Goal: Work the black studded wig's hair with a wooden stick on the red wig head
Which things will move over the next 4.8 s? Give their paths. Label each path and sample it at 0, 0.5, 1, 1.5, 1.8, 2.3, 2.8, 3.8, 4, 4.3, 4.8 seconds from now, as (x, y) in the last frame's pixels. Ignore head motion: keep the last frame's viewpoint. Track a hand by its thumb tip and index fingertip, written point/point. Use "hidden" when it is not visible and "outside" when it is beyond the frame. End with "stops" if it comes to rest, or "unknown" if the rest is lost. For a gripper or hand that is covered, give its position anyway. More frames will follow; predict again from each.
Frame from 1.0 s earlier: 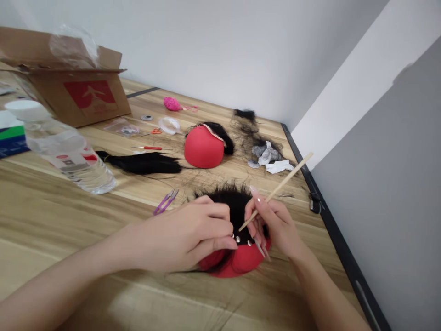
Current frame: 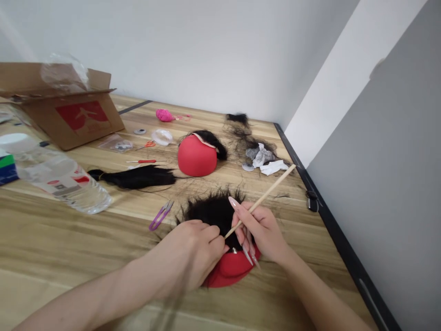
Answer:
left hand: (215, 249)/(211, 260) (215, 254)/(209, 263) (216, 263)/(204, 275) (225, 244)/(213, 253) (219, 247)/(213, 256) (216, 250)/(213, 260) (222, 255)/(212, 262) (233, 313)/(200, 304) (234, 317)/(201, 308) (234, 310)/(204, 319) (233, 310)/(206, 317)

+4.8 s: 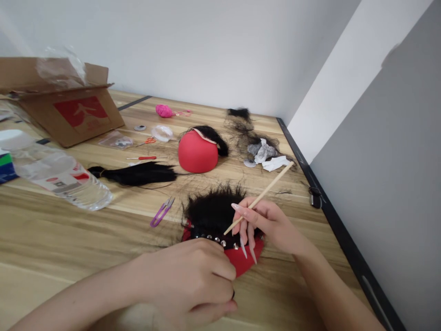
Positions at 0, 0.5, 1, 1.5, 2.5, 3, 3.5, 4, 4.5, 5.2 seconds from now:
long wooden stick: (259, 198) (256, 193) (250, 188) (250, 192) (238, 187) (281, 220) (294, 279) (262, 302) (268, 301) (285, 294)
black studded wig on red wig head: (222, 229) (222, 229) (221, 231) (221, 231) (217, 227) (215, 225) (220, 224) (222, 225) (221, 220) (220, 222)
left hand: (233, 309)/(206, 315) (233, 312)/(205, 317) (237, 310)/(207, 314) (238, 309)/(204, 308) (236, 304)/(203, 296) (240, 289)/(205, 299) (221, 290)/(196, 308) (232, 291)/(230, 311) (226, 304)/(227, 307) (216, 329)/outside
right hand: (234, 206)/(237, 227) (229, 207)/(233, 220) (226, 206)/(232, 218) (224, 208)/(234, 220) (221, 204)/(228, 219) (249, 220)/(242, 234) (254, 254)/(242, 248) (242, 283)/(229, 259) (239, 312)/(238, 291) (255, 276)/(251, 266)

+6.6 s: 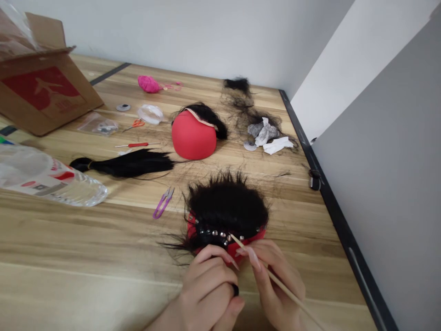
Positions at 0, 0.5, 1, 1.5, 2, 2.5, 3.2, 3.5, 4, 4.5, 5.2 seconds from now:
long wooden stick: (277, 282) (277, 281) (285, 280) (290, 279) (300, 278) (299, 295) (324, 297) (315, 287) (299, 266) (299, 264) (298, 259)
black studded wig on red wig head: (227, 216) (227, 216) (227, 216) (227, 216) (228, 217) (236, 232) (244, 242) (242, 242) stops
left hand: (238, 294)/(240, 314) (242, 293)/(240, 314) (239, 295)/(240, 314) (240, 293)/(240, 314) (225, 273)/(231, 293) (211, 249)/(216, 269) (224, 266)/(220, 273) (228, 256)/(220, 275) (223, 256)/(217, 278) (218, 262)/(216, 280) (229, 292)/(222, 322)
right hand: (251, 260)/(243, 259) (251, 260)/(243, 258) (253, 256)/(245, 255) (255, 255)/(245, 251) (278, 264)/(251, 243) (287, 277)/(251, 264) (311, 285)/(284, 279) (306, 263)/(282, 273) (305, 250)/(281, 262) (307, 248)/(280, 260) (290, 249)/(275, 260)

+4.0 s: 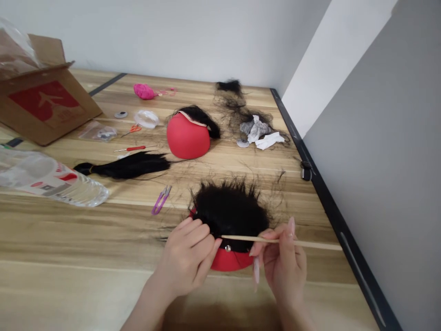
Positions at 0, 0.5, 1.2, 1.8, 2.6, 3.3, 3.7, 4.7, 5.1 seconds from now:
long wooden stick: (281, 242) (281, 240) (280, 237) (285, 243) (275, 232) stops
left hand: (213, 239)/(209, 259) (208, 243)/(206, 259) (214, 264)/(211, 292) (216, 262)/(214, 291) (215, 261)/(213, 289) (218, 265)/(214, 288) (219, 275)/(211, 295) (227, 277)/(224, 295) (229, 275)/(226, 293)
right hand: (286, 228)/(265, 241) (288, 226)/(265, 239) (273, 229)/(260, 240) (270, 235)/(255, 243) (269, 227)/(258, 233) (270, 225)/(257, 230) (269, 224)/(257, 232) (265, 220)/(255, 233) (267, 222)/(258, 239)

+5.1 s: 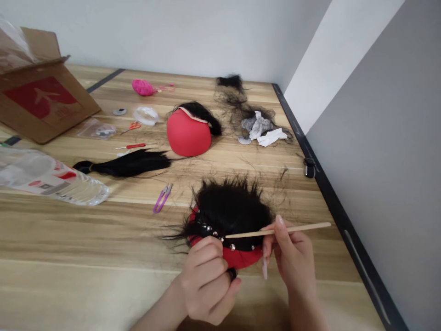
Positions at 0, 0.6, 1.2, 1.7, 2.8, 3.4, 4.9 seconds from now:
long wooden stick: (278, 231) (281, 228) (282, 221) (287, 218) (280, 267) (264, 269) (310, 280)
left hand: (233, 275)/(230, 294) (229, 264)/(228, 281) (231, 262)/(230, 279) (230, 263)/(231, 278) (228, 272)/(230, 276) (226, 294)/(222, 314) (207, 244)/(218, 262)
right hand: (271, 220)/(262, 238) (279, 218)/(266, 227) (284, 214)/(273, 219) (286, 209)/(280, 208) (256, 274)/(236, 268) (253, 278)/(228, 265) (288, 251)/(263, 250)

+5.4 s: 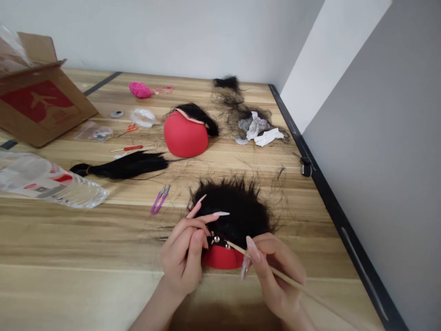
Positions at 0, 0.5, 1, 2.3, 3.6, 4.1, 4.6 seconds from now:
long wooden stick: (288, 280) (267, 274) (283, 275) (276, 270) (266, 274) stops
left hand: (196, 233)/(208, 251) (170, 247)/(190, 264) (191, 233)/(205, 251) (193, 235)/(206, 250) (194, 231)/(206, 250) stops
right hand: (251, 250)/(247, 265) (242, 249)/(237, 249) (264, 251)/(251, 252) (281, 269)/(249, 239) (244, 252)/(235, 255) (242, 257)/(233, 250) (240, 259)/(232, 250)

